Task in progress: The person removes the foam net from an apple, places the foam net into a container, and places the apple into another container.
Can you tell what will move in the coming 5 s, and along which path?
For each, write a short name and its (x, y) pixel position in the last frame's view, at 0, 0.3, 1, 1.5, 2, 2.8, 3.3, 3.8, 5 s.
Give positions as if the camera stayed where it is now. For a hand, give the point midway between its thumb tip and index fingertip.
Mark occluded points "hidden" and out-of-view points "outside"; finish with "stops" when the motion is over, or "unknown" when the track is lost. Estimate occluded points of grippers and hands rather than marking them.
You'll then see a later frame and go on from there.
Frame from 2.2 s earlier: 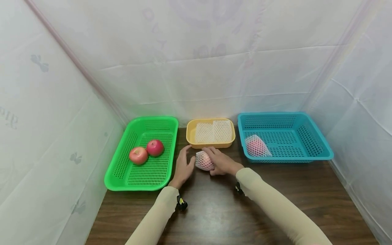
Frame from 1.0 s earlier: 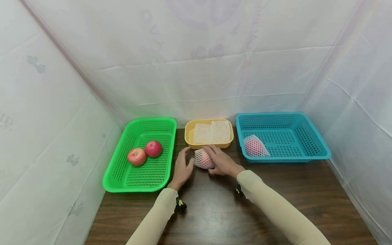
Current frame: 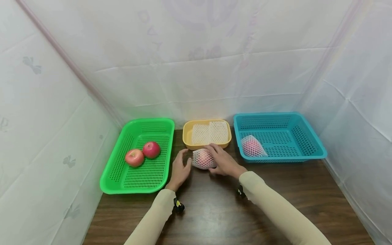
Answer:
white foam net: (202, 159) (203, 159) (205, 159) (208, 160) (211, 160) (214, 161) (214, 161) (212, 162) (205, 162)
left hand: (184, 154) (186, 157) (191, 158) (195, 159) (199, 159) (206, 160) (205, 160) (200, 160) (195, 163)
right hand: (201, 158) (203, 159) (205, 159) (209, 159) (211, 160) (214, 161) (213, 161) (209, 161) (206, 159)

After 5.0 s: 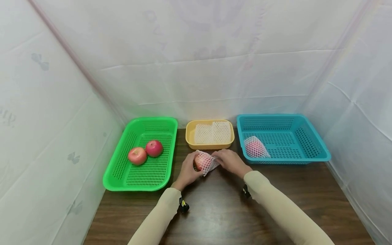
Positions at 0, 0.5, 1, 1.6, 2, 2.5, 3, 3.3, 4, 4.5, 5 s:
red apple: (202, 163) (197, 163) (194, 165) (192, 168) stops
white foam net: (207, 162) (205, 161) (205, 158) (205, 154) (205, 148) (203, 138) (200, 126) (198, 125) (199, 129) (200, 131) (200, 132)
left hand: (197, 162) (194, 163) (191, 164) (189, 166) (189, 168) stops
right hand: (209, 159) (208, 156) (208, 152) (207, 148) (208, 141) (205, 131) (202, 125) (198, 126) (196, 132) (198, 135) (200, 135)

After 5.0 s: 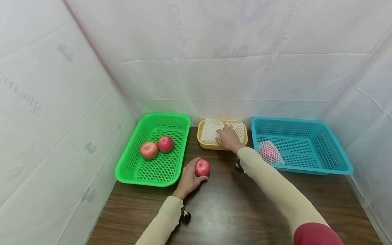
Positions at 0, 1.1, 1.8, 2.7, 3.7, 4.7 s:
red apple: (203, 168) (202, 168) (202, 168) (203, 167) (201, 157) (187, 144)
left hand: (199, 168) (199, 168) (199, 168) (198, 169) (196, 158) (184, 143)
right hand: (212, 135) (201, 139) (202, 140) (204, 146) (201, 152) (193, 151)

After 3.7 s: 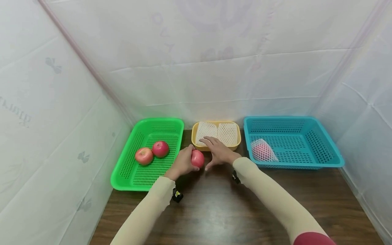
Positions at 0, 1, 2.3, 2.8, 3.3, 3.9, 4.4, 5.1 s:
red apple: (197, 159) (182, 148) (163, 145) (157, 146) (156, 149) (155, 155) (158, 157) (157, 159)
left hand: (192, 160) (179, 146) (162, 144) (156, 145) (152, 147) (150, 155) (153, 155) (152, 159)
right hand: (197, 154) (189, 154) (177, 153) (173, 154) stops

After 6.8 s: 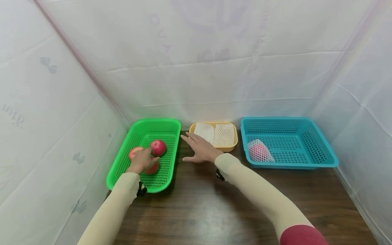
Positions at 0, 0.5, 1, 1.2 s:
left hand: (151, 158) (161, 143) (172, 139) unknown
right hand: (177, 147) (191, 139) (202, 133) unknown

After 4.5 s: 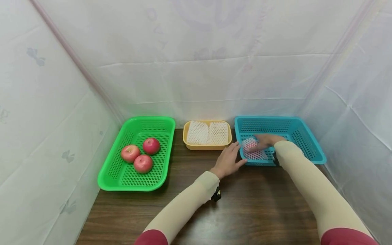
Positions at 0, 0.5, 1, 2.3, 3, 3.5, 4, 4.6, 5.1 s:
apple wrapped in white foam net: (252, 148) (253, 149) (252, 149) (252, 149) (253, 147) (254, 145) (253, 142) (254, 139) (254, 138)

